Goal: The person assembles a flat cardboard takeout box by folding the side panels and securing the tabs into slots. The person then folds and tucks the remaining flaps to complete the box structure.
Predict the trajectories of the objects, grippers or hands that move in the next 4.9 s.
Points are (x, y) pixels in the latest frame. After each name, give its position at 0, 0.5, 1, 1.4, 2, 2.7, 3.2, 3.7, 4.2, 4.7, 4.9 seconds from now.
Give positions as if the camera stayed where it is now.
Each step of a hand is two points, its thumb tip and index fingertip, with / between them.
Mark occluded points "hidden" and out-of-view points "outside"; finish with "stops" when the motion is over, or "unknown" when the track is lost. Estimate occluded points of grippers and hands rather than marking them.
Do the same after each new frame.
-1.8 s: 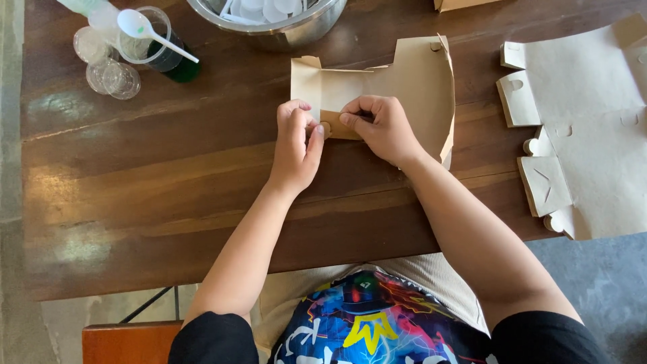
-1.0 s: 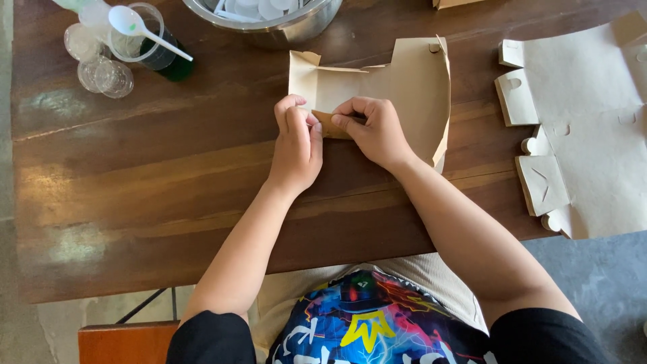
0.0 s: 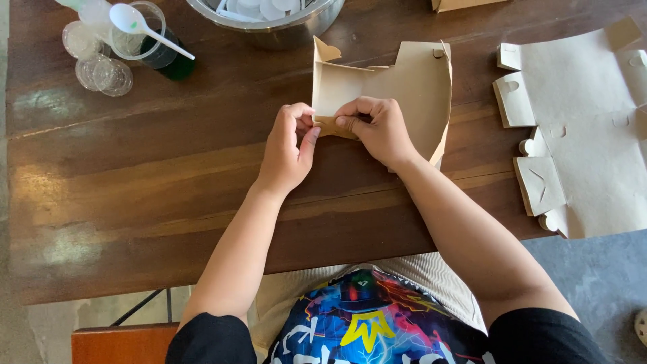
brown cardboard takeout box: (382, 98) (386, 109) (375, 144) (350, 155) (311, 106) (316, 101) stops
left hand: (315, 127)/(310, 111) (321, 155)/(306, 132) (291, 156)/(303, 151) (353, 208)/(365, 185) (355, 115)/(350, 113) (371, 98)/(370, 102) (373, 100)/(369, 110) (374, 101)/(373, 104) (380, 102)/(378, 104) (384, 108)/(385, 106) (388, 114)/(388, 116)
right hand: (338, 116)/(336, 115) (331, 163)/(334, 150) (346, 227)/(348, 222) (424, 187)/(427, 187) (407, 117)/(409, 90) (386, 104)/(388, 106) (390, 106)/(397, 115) (403, 111)/(394, 89) (408, 107)/(398, 107) (407, 102)/(396, 97) (407, 105)/(399, 117)

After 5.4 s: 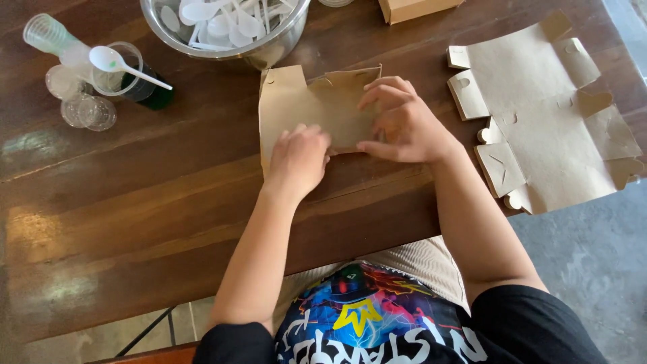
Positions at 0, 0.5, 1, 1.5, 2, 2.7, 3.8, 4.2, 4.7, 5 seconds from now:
brown cardboard takeout box: (321, 115) (335, 149) (332, 126) (332, 105) (339, 92) (343, 86) (356, 72) stops
left hand: (324, 160)/(323, 154) (301, 180)/(302, 184) (260, 128)/(281, 127) (318, 171)/(309, 171) (325, 135)/(320, 137) (329, 127)/(327, 131) (338, 111)/(337, 124) stops
right hand: (355, 147)/(376, 139) (393, 125)/(362, 118) (376, 142)/(379, 140) (354, 141)/(355, 138) (341, 130)/(346, 134) (351, 119)/(347, 129) (367, 96)/(358, 89) (362, 92)/(356, 109) (367, 92)/(364, 114) (369, 97)/(372, 116)

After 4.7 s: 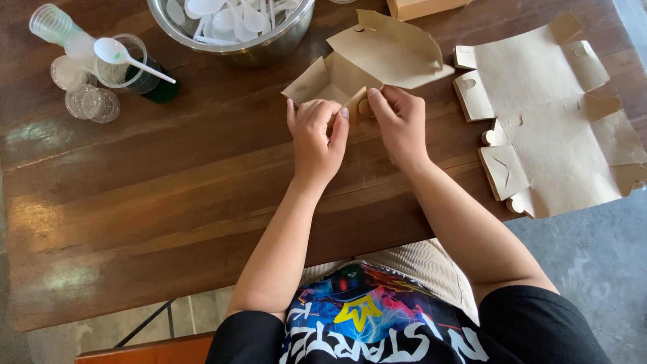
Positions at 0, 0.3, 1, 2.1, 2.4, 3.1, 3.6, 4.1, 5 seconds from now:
brown cardboard takeout box: (361, 71) (360, 68) (360, 62) (351, 98) (329, 98) (311, 40) (295, 47) (303, 45) (303, 59)
left hand: (345, 111)/(343, 121) (345, 110)/(344, 119) (345, 106)/(342, 113) (319, 122)/(303, 89) (288, 110)/(276, 107) (270, 50)/(278, 33) (260, 49)/(272, 27) (267, 49)/(276, 48) (258, 43)/(282, 55)
right hand: (370, 89)/(366, 112) (372, 95)/(374, 114) (377, 98)/(374, 84) (392, 89)/(386, 100) (386, 87)/(390, 117) (306, 34)/(302, 32) (297, 29)/(294, 28) (298, 32)/(292, 28) (301, 37)/(298, 41)

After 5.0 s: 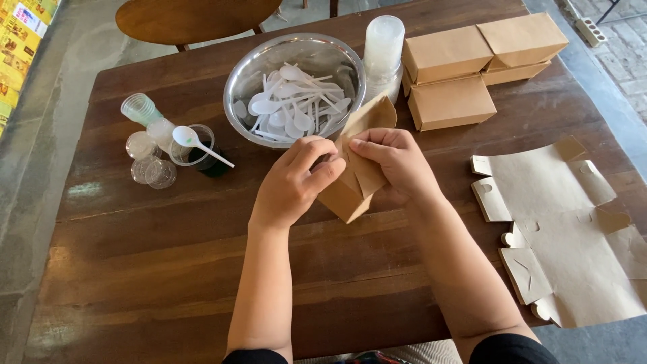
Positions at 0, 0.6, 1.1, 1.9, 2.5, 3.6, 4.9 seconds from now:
brown cardboard takeout box: (356, 164) (359, 157) (361, 159) (356, 149) (339, 255) (355, 233) (348, 233)
left hand: (326, 153)/(342, 163) (321, 147)/(333, 118) (337, 148)/(348, 122) (331, 134)/(340, 142) (337, 225)/(336, 220) (344, 295)/(364, 263) (390, 277)/(384, 235)
right hand: (354, 144)/(349, 147) (355, 140)/(351, 144) (351, 136)/(348, 142) (337, 181)/(335, 201) (358, 227)/(358, 177) (415, 275)/(417, 231) (393, 257)/(388, 245)

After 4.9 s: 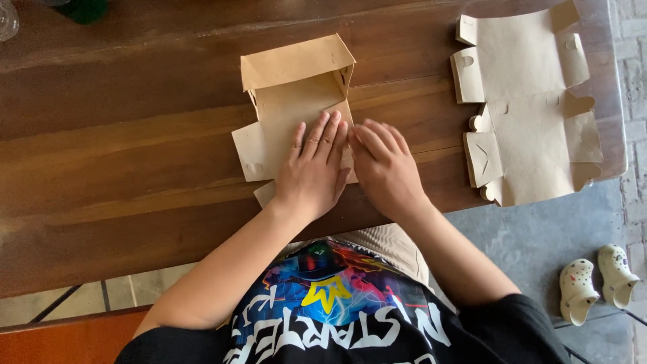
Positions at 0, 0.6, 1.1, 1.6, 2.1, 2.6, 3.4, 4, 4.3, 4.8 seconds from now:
left hand: (347, 172)/(344, 125) (350, 174)/(348, 144) (348, 171)/(347, 148) stops
right hand: (354, 151)/(349, 137) (363, 177)/(362, 166) (347, 126)/(347, 118) (362, 179)/(362, 172) (349, 118)/(350, 116) (356, 157)/(358, 140) (349, 128)/(350, 113) (355, 155)/(355, 144) (349, 126)/(351, 118) (350, 139)/(350, 128)

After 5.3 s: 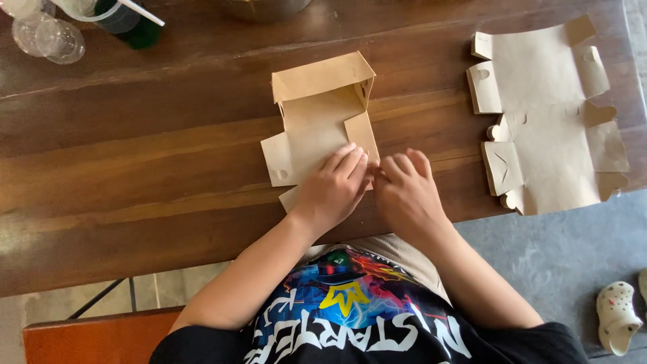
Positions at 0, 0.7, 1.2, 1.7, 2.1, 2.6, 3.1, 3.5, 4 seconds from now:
left hand: (367, 181)/(365, 157) (368, 181)/(366, 156) (365, 183)/(364, 162) (252, 173)/(238, 138) (283, 191)/(280, 162) (347, 229)/(289, 153) (349, 232)/(296, 153) (344, 244)/(299, 172) (336, 250)/(309, 199)
right hand: (373, 178)/(377, 173) (373, 141)/(376, 141) (368, 140)/(370, 136) (352, 152)/(353, 128) (339, 168)/(341, 129) (337, 172)/(341, 129) (318, 192)/(306, 149) stops

